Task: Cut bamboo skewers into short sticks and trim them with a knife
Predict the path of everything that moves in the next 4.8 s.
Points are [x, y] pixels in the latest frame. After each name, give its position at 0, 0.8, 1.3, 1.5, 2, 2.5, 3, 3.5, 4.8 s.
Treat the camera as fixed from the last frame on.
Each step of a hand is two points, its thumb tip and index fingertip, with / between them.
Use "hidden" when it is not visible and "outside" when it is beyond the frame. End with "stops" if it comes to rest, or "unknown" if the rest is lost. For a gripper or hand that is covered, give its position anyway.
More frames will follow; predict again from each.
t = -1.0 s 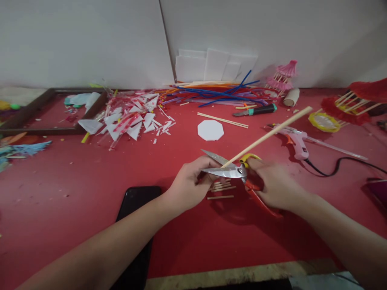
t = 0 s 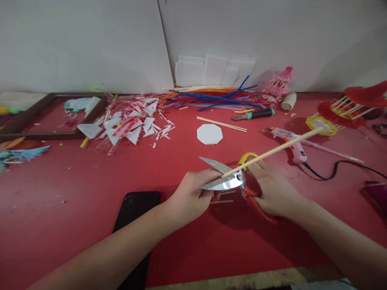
scissors with yellow and red handles: [240, 179] [241, 178] [238, 172] [240, 176] [240, 177] [241, 180] [236, 172] [238, 177] [239, 175]
long bamboo skewer: [266, 155] [259, 145] [249, 137] [263, 141] [256, 144] [256, 148] [246, 137] [250, 142] [254, 140]
left hand: [210, 188]/[223, 195] [218, 178]/[225, 189] [215, 171]/[222, 181] [213, 177]/[229, 180] [213, 177]/[225, 187] [228, 185]/[219, 195] [212, 168]/[216, 179] [219, 172]/[213, 187] [221, 170]/[225, 179]
right hand: [245, 188]/[240, 174] [247, 189]/[247, 180] [243, 185]/[242, 176] [245, 187]/[247, 177] [246, 188]/[246, 180] [247, 190]/[246, 184] [242, 187]/[242, 181] [241, 192]/[242, 183] [241, 186]/[241, 178]

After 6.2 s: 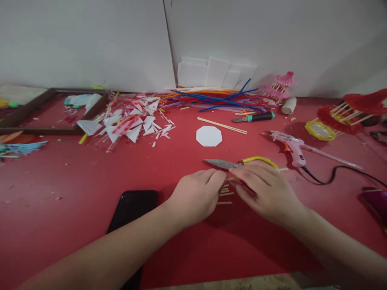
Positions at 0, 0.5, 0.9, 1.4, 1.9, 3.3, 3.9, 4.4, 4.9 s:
long bamboo skewer: [251, 175] [252, 182] [252, 181] [273, 160] [264, 158] [209, 155] [204, 150] [233, 172] [215, 155]
short bamboo stick: hidden hidden hidden [214, 164] [216, 183] [214, 190] [224, 178] [237, 178] [234, 172]
left hand: [213, 185]/[217, 187] [212, 190]/[218, 190] [211, 189]/[217, 191] [218, 166]/[223, 166] [221, 184]/[224, 179] [216, 159]/[218, 163] [207, 158]/[212, 165] [228, 179]/[228, 185] [216, 162]/[220, 165]
right hand: [240, 183]/[233, 176] [236, 188]/[232, 188] [237, 187]/[233, 188] [260, 158]/[254, 153] [241, 167]/[236, 164] [232, 190]/[224, 194] [236, 176]/[232, 169] [239, 179]/[237, 171] [237, 175]/[234, 171]

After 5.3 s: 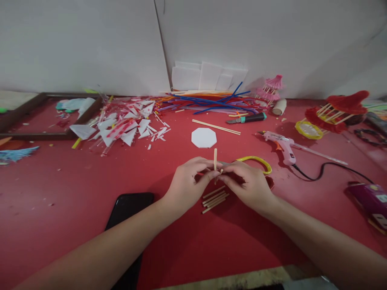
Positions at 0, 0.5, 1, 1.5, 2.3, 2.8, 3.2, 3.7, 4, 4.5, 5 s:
scissors with yellow and red handles: [233, 165] [233, 165] [233, 165] [233, 165] [233, 165] [238, 171] [276, 164] [260, 177] [258, 180] [258, 177] [254, 178]
long bamboo skewer: [215, 164] [217, 166] [221, 169] [223, 172] [221, 170] [222, 172] stops
short bamboo stick: [221, 172] [219, 173] [220, 176] [220, 179] [219, 178] [220, 179] [219, 179] [219, 181] hidden hidden hidden
left hand: [216, 172]/[221, 170] [218, 175]/[220, 171] [221, 180]/[221, 178] [221, 182]/[222, 182] [219, 182]/[219, 182] [220, 184]/[220, 182] [219, 184]/[219, 182] stops
right hand: [223, 176]/[220, 175] [222, 177]/[217, 180] [224, 179]/[219, 183] [223, 180]/[220, 186] [243, 175]/[236, 171] [257, 181]/[253, 172] [269, 181]/[284, 173] [262, 185]/[273, 178] [261, 187]/[266, 174] [260, 186]/[265, 170] [257, 187]/[264, 171]

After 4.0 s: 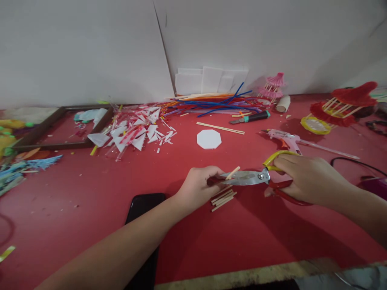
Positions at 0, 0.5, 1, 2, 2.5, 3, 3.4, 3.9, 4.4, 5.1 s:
scissors with yellow and red handles: [264, 176] [264, 174] [260, 175] [259, 175] [255, 174] [259, 158] [263, 142] [252, 160] [246, 170] [241, 176]
long bamboo skewer: [230, 176] [229, 172] [230, 174] [232, 174] [225, 170] [226, 162] [239, 119] [231, 144] [227, 156] [232, 162]
short bamboo stick: hidden hidden hidden hidden hidden [224, 185] [223, 176] [220, 184] stops
left hand: [224, 185]/[226, 183] [226, 184]/[225, 182] [225, 185]/[226, 182] [226, 185]/[225, 183] [223, 183]/[224, 180] [229, 183]/[225, 180] [224, 180]/[223, 181] [214, 168]/[216, 159] [221, 170]/[216, 171] [221, 174]/[218, 177]

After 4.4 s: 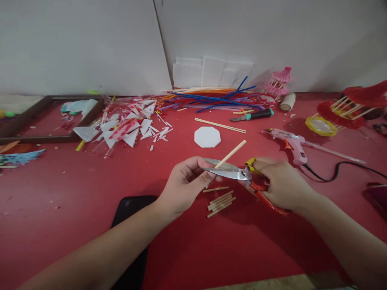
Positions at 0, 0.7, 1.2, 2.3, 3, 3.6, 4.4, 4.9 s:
scissors with yellow and red handles: [247, 174] [241, 180] [240, 179] [241, 182] [242, 184] [239, 178] [239, 177] [243, 178]
long bamboo skewer: [227, 159] [232, 165] [234, 164] [235, 167] [235, 169] [229, 162] [228, 160] [232, 161]
left hand: [219, 174]/[214, 175] [219, 179]/[216, 182] [221, 182]/[228, 189] [213, 181]/[230, 184] [215, 184]/[227, 189] [216, 173]/[227, 180] [213, 175]/[218, 185] [221, 176]/[218, 188]
right hand: [248, 184]/[255, 181] [245, 193]/[249, 188] [241, 190]/[246, 185] [241, 193]/[249, 188] [247, 195]/[254, 192] [244, 193]/[250, 188] [244, 191]/[248, 189] [247, 189]/[252, 188]

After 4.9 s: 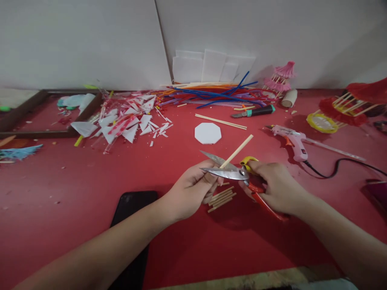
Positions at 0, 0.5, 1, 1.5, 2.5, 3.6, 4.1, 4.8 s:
long bamboo skewer: [233, 156] [234, 158] [235, 159] [231, 158] [234, 163] [228, 174] [208, 162] [230, 177]
short bamboo stick: hidden hidden hidden hidden hidden hidden [236, 166] [234, 177]
left hand: [222, 171]/[218, 184] [225, 174]/[225, 183] [222, 173]/[227, 184] [215, 174]/[221, 177] [215, 174]/[214, 176] [221, 186]/[221, 192] [213, 155]/[214, 161] [234, 184]/[228, 181]
right hand: [247, 185]/[252, 184] [249, 189]/[252, 186] [247, 189]/[255, 188] [242, 187]/[253, 186] [258, 169]/[253, 164] [238, 187]/[227, 181] [244, 169]/[238, 166] [228, 188]/[232, 189]

